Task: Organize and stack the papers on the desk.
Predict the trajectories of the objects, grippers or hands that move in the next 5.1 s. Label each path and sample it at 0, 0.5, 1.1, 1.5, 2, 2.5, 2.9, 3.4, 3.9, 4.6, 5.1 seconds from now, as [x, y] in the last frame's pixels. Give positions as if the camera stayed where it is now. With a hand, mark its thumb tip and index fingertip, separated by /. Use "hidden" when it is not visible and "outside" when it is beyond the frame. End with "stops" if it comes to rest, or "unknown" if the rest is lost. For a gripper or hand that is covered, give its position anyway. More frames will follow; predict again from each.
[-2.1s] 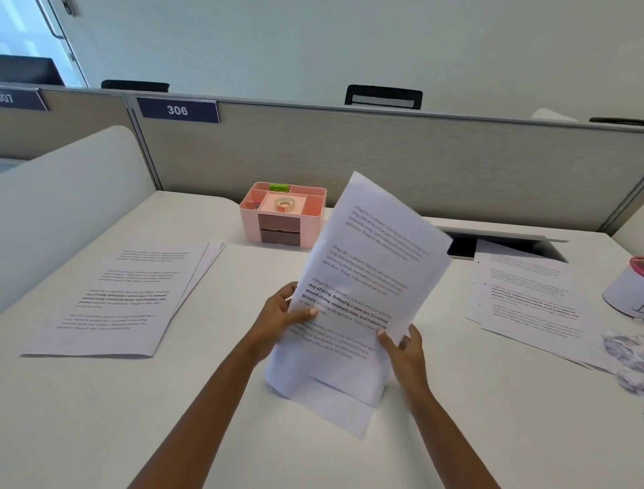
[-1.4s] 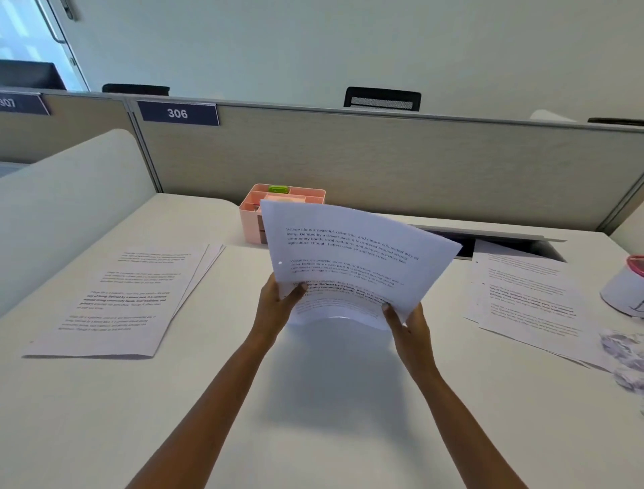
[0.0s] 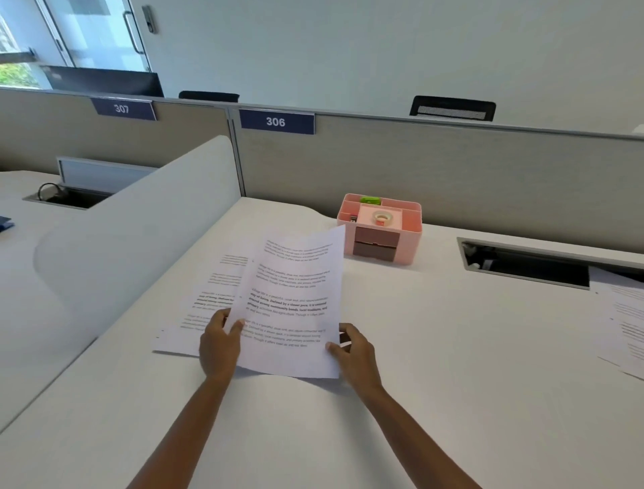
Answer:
sheaf of printed papers: [290, 302] [265, 310] [266, 284] stops
sheaf of printed papers: [622, 323] [622, 323] [622, 323] [622, 323] [622, 323] outside [636, 341] [589, 355] [578, 362] [559, 369] [569, 374]
left hand: [239, 320]/[229, 313] [211, 330]/[193, 317] [390, 360]/[374, 332] [509, 386]/[483, 355] [585, 386]/[562, 354] [578, 371]/[567, 352] [582, 371]/[566, 345] [581, 377]/[568, 359] [577, 384]/[574, 356] [571, 372]/[548, 350] [609, 387]/[590, 374]
right hand: [331, 344]/[331, 330] [303, 339]/[311, 350] [446, 371]/[437, 366] [613, 410]/[596, 400] outside outside outside outside outside outside outside

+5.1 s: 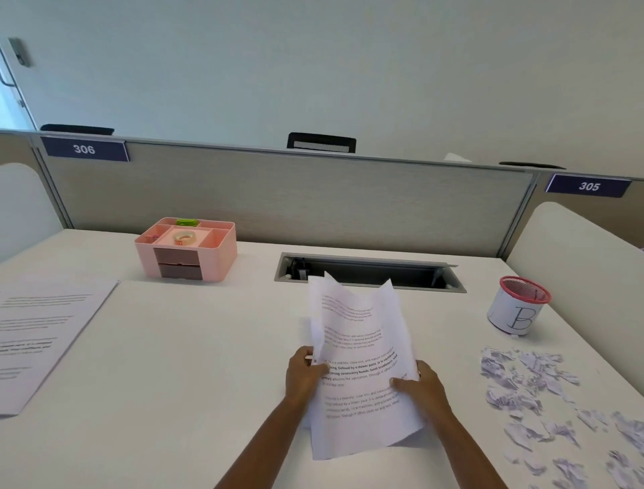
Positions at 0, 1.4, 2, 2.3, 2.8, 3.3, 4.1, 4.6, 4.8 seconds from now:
sheaf of printed papers: [360, 365] [131, 339] [21, 350] [6, 354] outside [17, 357] [14, 364] [28, 364] [16, 362]
left hand: [333, 367]/[326, 359] [68, 343]/[67, 338] outside outside outside outside outside outside outside
right hand: [393, 385]/[401, 371] [164, 345]/[164, 345] [61, 347]/[69, 351] [47, 347]/[80, 340] [52, 337]/[48, 341] [50, 343]/[81, 341] [63, 327]/[84, 327] [75, 316]/[102, 314] [67, 326]/[82, 334]

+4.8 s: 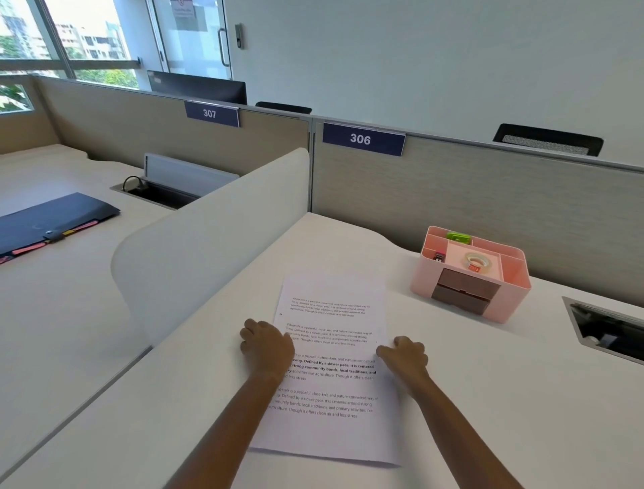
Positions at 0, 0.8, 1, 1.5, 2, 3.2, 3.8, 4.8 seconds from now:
sheaf of printed papers: [327, 365] [340, 394] [351, 396] [413, 291] [428, 315] [389, 319] [426, 349] [436, 336]
left hand: [285, 327]/[258, 325] [298, 373]/[277, 357] [304, 368]/[282, 357] [348, 279]/[349, 270] [369, 292]/[373, 282] [376, 366]/[372, 352] [314, 313]/[315, 307] [340, 332]/[344, 322]
right hand: [378, 345]/[386, 356] [381, 395]/[389, 383] [402, 399]/[401, 373] [462, 328]/[480, 305] [476, 338]/[490, 314] [425, 389]/[432, 375] [499, 404]/[500, 383] [509, 390]/[512, 376]

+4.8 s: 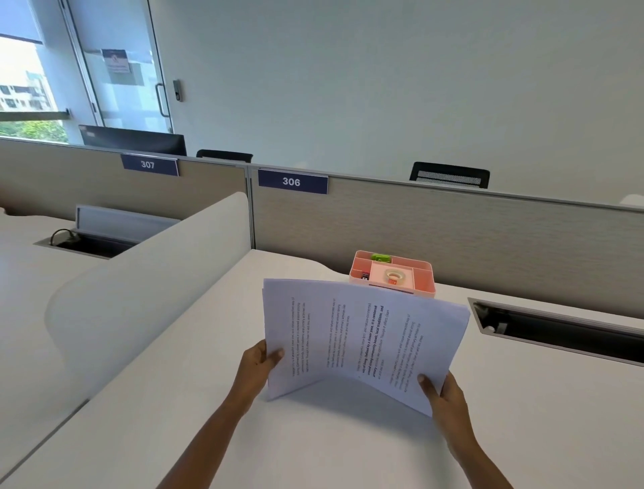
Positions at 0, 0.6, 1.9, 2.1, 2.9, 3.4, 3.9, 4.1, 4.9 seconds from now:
sheaf of printed papers: [362, 341] [384, 341] [345, 328] [337, 328] [344, 359] [340, 349] [345, 346] [353, 350] [319, 316]
left hand: [281, 351]/[284, 342] [322, 380]/[325, 369] [299, 346]/[304, 340] [305, 347]/[307, 341] [262, 355]/[263, 342] [255, 359]/[259, 345] [278, 369]/[281, 360] [301, 385]/[303, 374] [255, 333]/[263, 318]
right hand: [421, 376]/[425, 365] [395, 381]/[401, 367] [391, 377]/[400, 363] [378, 398]/[383, 393] [419, 376]/[415, 367] [418, 374]/[413, 362] [383, 398]/[389, 399] [368, 386]/[372, 370] [373, 348]/[368, 326]

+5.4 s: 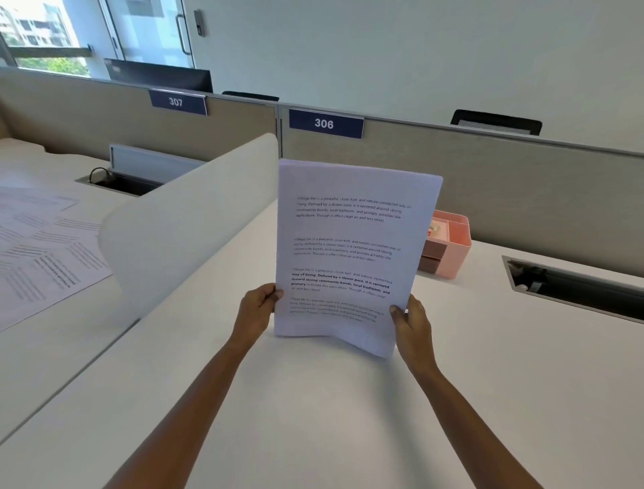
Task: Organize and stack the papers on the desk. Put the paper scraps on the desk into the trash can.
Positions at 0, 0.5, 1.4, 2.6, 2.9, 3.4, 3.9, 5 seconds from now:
sheaf of printed papers: [350, 257] [263, 292] [236, 302] [351, 319] hidden hidden hidden hidden
left hand: [276, 293]/[287, 295] [203, 293]/[198, 299] [196, 295]/[191, 289] outside/[614, 440] outside outside outside outside
right hand: [394, 307]/[390, 299] [302, 316]/[305, 310] [292, 323]/[298, 330] outside outside outside outside outside

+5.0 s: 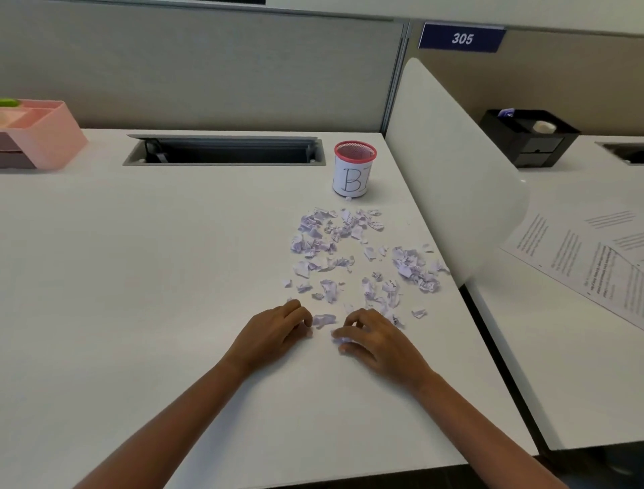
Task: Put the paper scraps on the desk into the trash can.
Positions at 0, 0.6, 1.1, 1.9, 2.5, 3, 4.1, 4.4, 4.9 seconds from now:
handful of paper scraps: [340, 328] [305, 311] [290, 300] [349, 148] hidden hidden hidden hidden hidden
left hand: [306, 327]/[304, 325] [262, 281]/[264, 268] [250, 262]/[255, 250] [275, 233]/[271, 213] [278, 222]/[274, 202] [283, 218]/[277, 199] stops
right hand: [342, 348]/[338, 338] [304, 320]/[293, 287] [285, 297]/[282, 295] [348, 147]/[346, 143] [370, 148]/[366, 143] [347, 213]/[348, 202] [356, 141]/[352, 131] [360, 165]/[356, 157] [386, 173]/[379, 155]

